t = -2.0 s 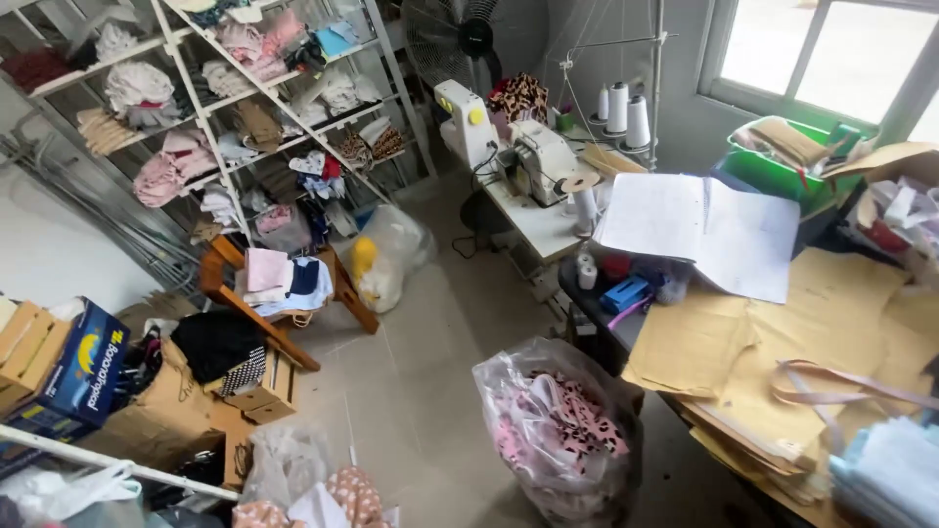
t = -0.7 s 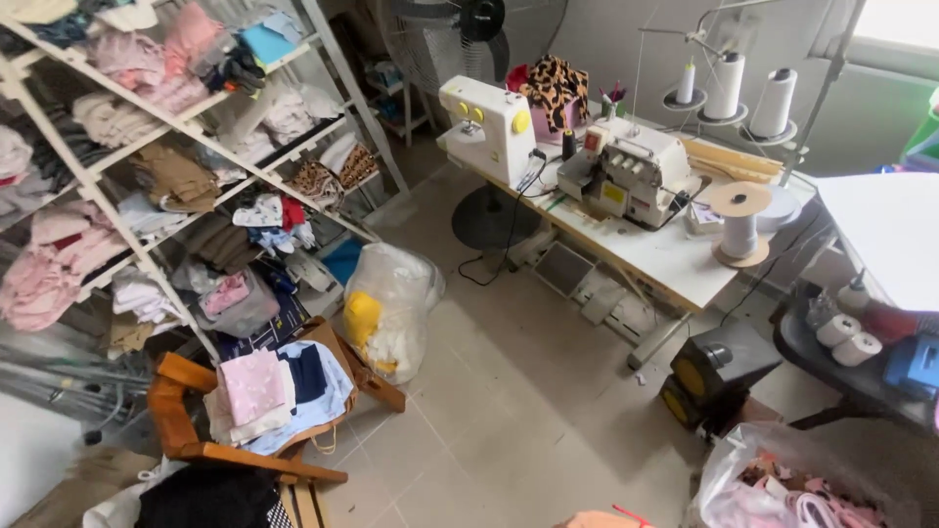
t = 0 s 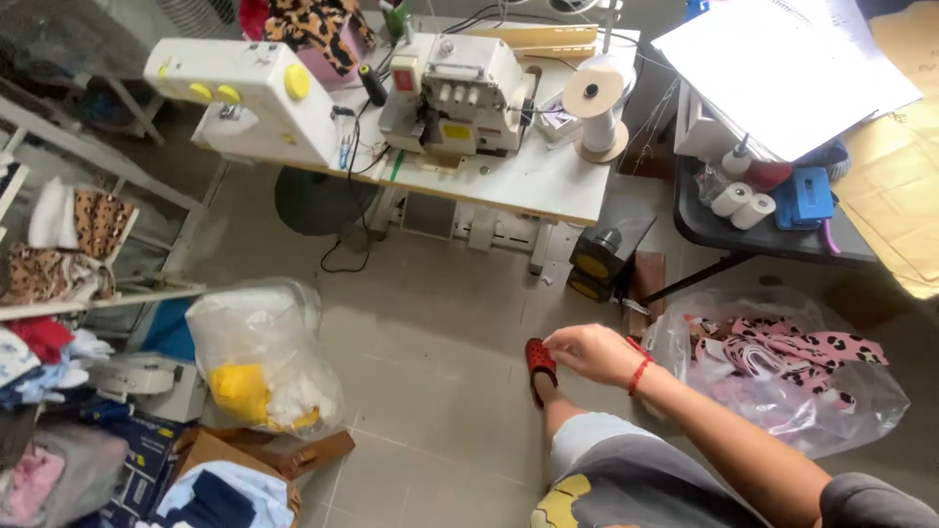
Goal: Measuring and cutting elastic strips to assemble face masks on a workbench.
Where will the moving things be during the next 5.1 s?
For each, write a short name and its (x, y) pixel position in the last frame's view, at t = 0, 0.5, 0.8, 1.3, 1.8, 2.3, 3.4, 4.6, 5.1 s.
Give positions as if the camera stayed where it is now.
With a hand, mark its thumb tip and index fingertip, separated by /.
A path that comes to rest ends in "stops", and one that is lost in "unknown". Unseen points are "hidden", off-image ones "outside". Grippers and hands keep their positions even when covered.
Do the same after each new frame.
white elastic roll: (610, 72) (610, 72) (610, 72) (610, 72) (610, 72) (607, 80) outside outside outside
right hand: (553, 355)/(548, 354) (631, 142)/(624, 136) (674, 65)/(666, 60) (634, 56)/(629, 65) (633, 80)/(636, 90) (627, 66)/(637, 82) outside outside outside

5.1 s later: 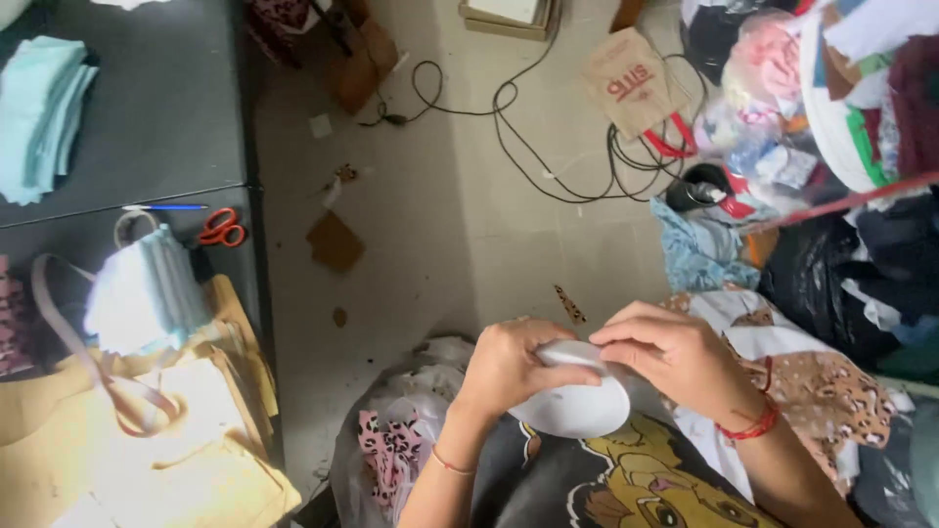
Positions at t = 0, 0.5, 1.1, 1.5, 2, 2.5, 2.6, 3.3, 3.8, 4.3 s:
white elastic roll: (572, 396) (475, 192) (201, 184) (99, 206) (72, 209) stops
pink measuring tape: (88, 359) (88, 359) (88, 359) (88, 359) (88, 359) (88, 359) (88, 367) (17, 374) outside outside
small stack of pale blue fabric pieces: (144, 293) (144, 293) (144, 293) (144, 293) (144, 293) (144, 293) (144, 293) (26, 285) (78, 302) (89, 299)
left hand: (598, 379)/(575, 347) (474, 147)/(460, 151) (146, 203)/(163, 205) (66, 235)/(88, 244) (46, 265)/(23, 275) (161, 395)/(147, 385) (177, 375)/(163, 362) outside outside outside
right hand: (607, 350)/(598, 346) (501, 54)/(497, 70) (201, 55)/(211, 67) (119, 62)/(118, 63) (165, 64)/(164, 69) (172, 58)/(163, 60) (156, 53)/(150, 55) (69, 67)/(62, 72) (137, 278)/(97, 298) outside

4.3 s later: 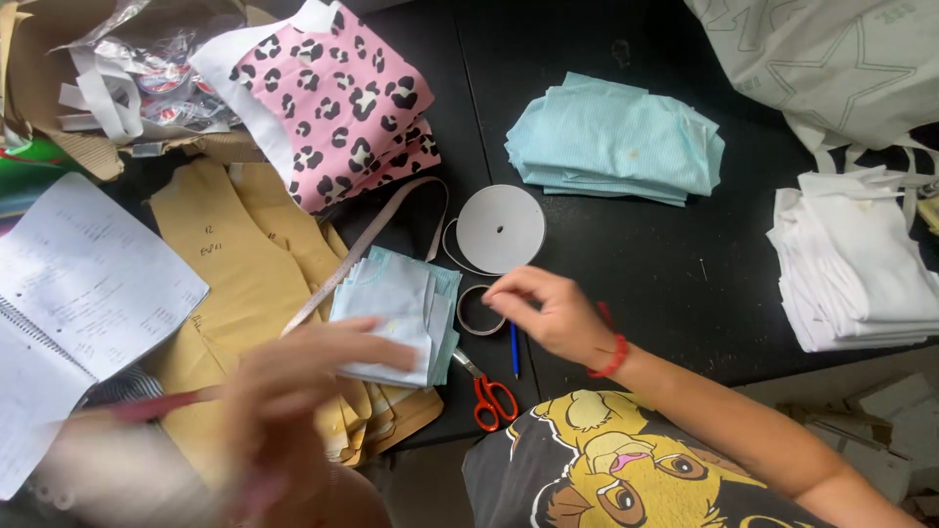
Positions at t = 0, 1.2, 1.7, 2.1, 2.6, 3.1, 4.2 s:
pink measuring tape: (315, 301) (460, 328) (507, 366) (528, 358) (525, 384) (498, 359) (530, 358)
blue and white pen: (515, 349) (515, 349) (515, 349) (515, 349) (515, 349) (503, 322) (548, 333)
left hand: (254, 367)/(270, 294) (617, 363)/(605, 358) (498, 366)/(475, 381) (521, 353)/(509, 362) (523, 378)/(514, 377) (490, 356)/(481, 340) (517, 399)/(515, 364)
right hand: (490, 311)/(479, 314) (667, 307)/(672, 335) (751, 309)/(751, 310) (788, 303)/(790, 299) (780, 317)/(781, 316) (782, 306)/(793, 309) (727, 348)/(739, 316)

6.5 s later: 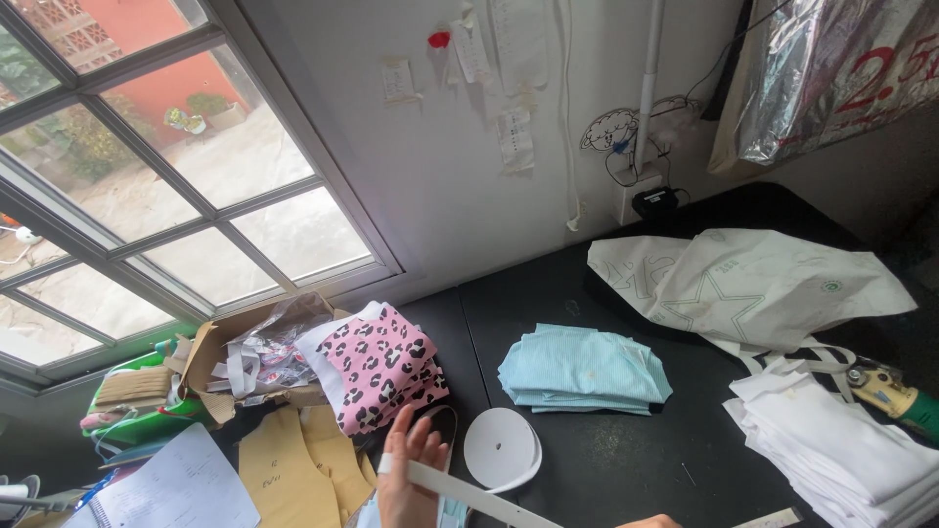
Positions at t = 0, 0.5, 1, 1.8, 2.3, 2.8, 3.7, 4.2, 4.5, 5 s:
right hand: outside (649, 485)/(638, 491) (605, 525)/(595, 517) outside (801, 520)/(805, 516) (808, 518)/(814, 519) (809, 518)/(813, 514) outside outside outside

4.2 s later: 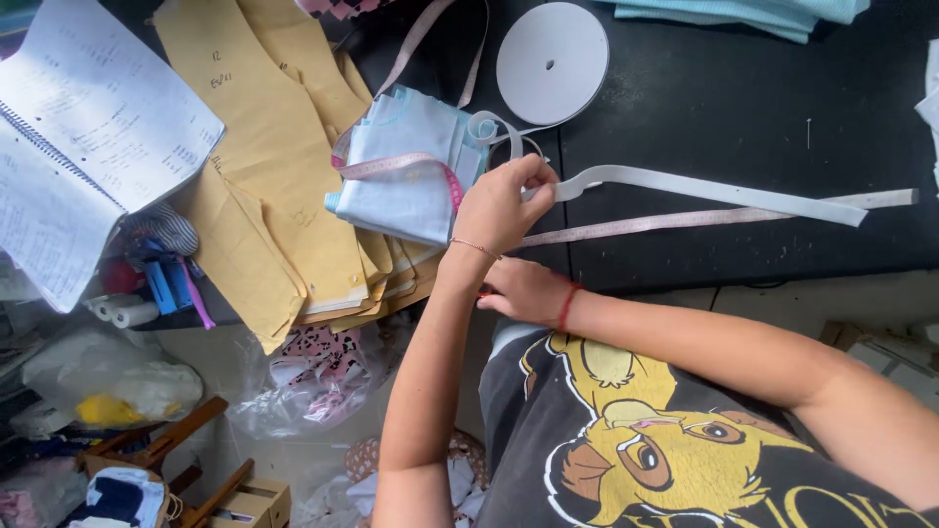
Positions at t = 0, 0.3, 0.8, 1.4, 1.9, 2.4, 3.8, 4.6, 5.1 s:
red-handled scissors: (523, 273) (552, 279) (604, 289) (657, 239) (663, 224) (681, 211) hidden hidden (739, 66)
white elastic strip: hidden hidden hidden hidden hidden (749, 171) outside outside (765, 156)
turquoise striped fabric piece: hidden hidden hidden hidden hidden hidden (765, 96) (732, 154) (733, 151)
left hand: (552, 192)/(550, 189) (557, 189)/(556, 184) (560, 183)/(560, 180) (621, 168)/(603, 143) (632, 174)/(592, 160) (632, 172)/(594, 163) (749, 122)/(750, 111) (696, 215)/(716, 215) (712, 208)/(730, 216)
right hand: (480, 301)/(480, 286) (493, 274)/(495, 277) (633, 306)/(619, 287) (659, 288)/(638, 259) (646, 289)/(654, 251) (661, 281)/(669, 243) outside outside (844, 173)/(851, 157)

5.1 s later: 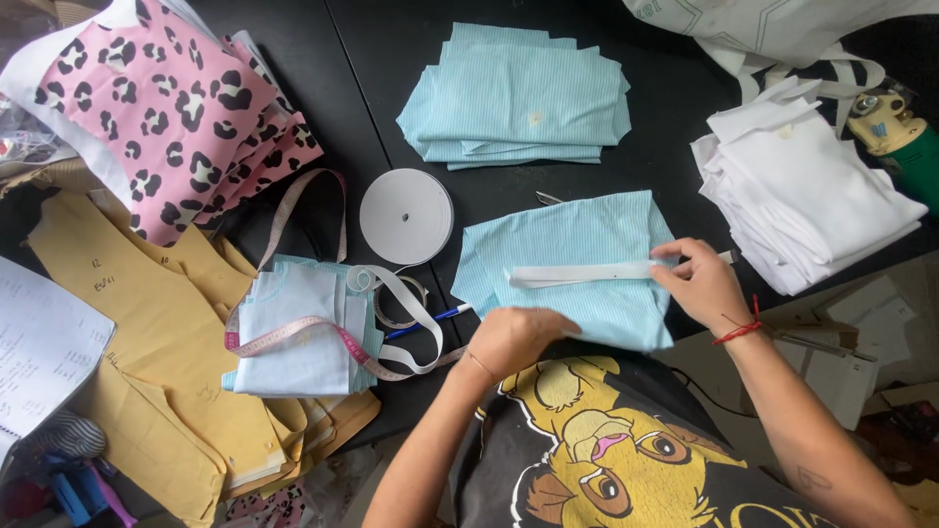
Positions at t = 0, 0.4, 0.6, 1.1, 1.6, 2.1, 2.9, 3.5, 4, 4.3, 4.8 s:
red-handled scissors: (549, 198) (549, 198) (549, 198) (549, 198) (602, 223) (599, 212) stops
white elastic strip: (587, 273) (637, 215) hidden hidden hidden hidden hidden hidden hidden hidden hidden
turquoise striped fabric piece: (565, 268) (578, 250) (579, 240) outside (381, 6) stops
left hand: (560, 323)/(576, 326) (528, 256)/(518, 225) (542, 248)/(566, 216) (327, 26)/outside (401, 281)/(403, 279) (436, 312)/(422, 316) (518, 367)/(511, 360) (486, 336)/(474, 322) (393, 343)/(384, 335) (543, 342)/(548, 312) (538, 358)/(528, 357)
right hand: (653, 269)/(655, 254) (666, 237)/(670, 224) (675, 238)/(673, 226) (649, 235)/(643, 222) (629, 246)/(629, 225) (500, 319)/(498, 314) (509, 347)/(496, 297) (536, 404)/(490, 336) (588, 314)/(564, 323) (554, 360)/(550, 366) (711, 300)/(698, 294)

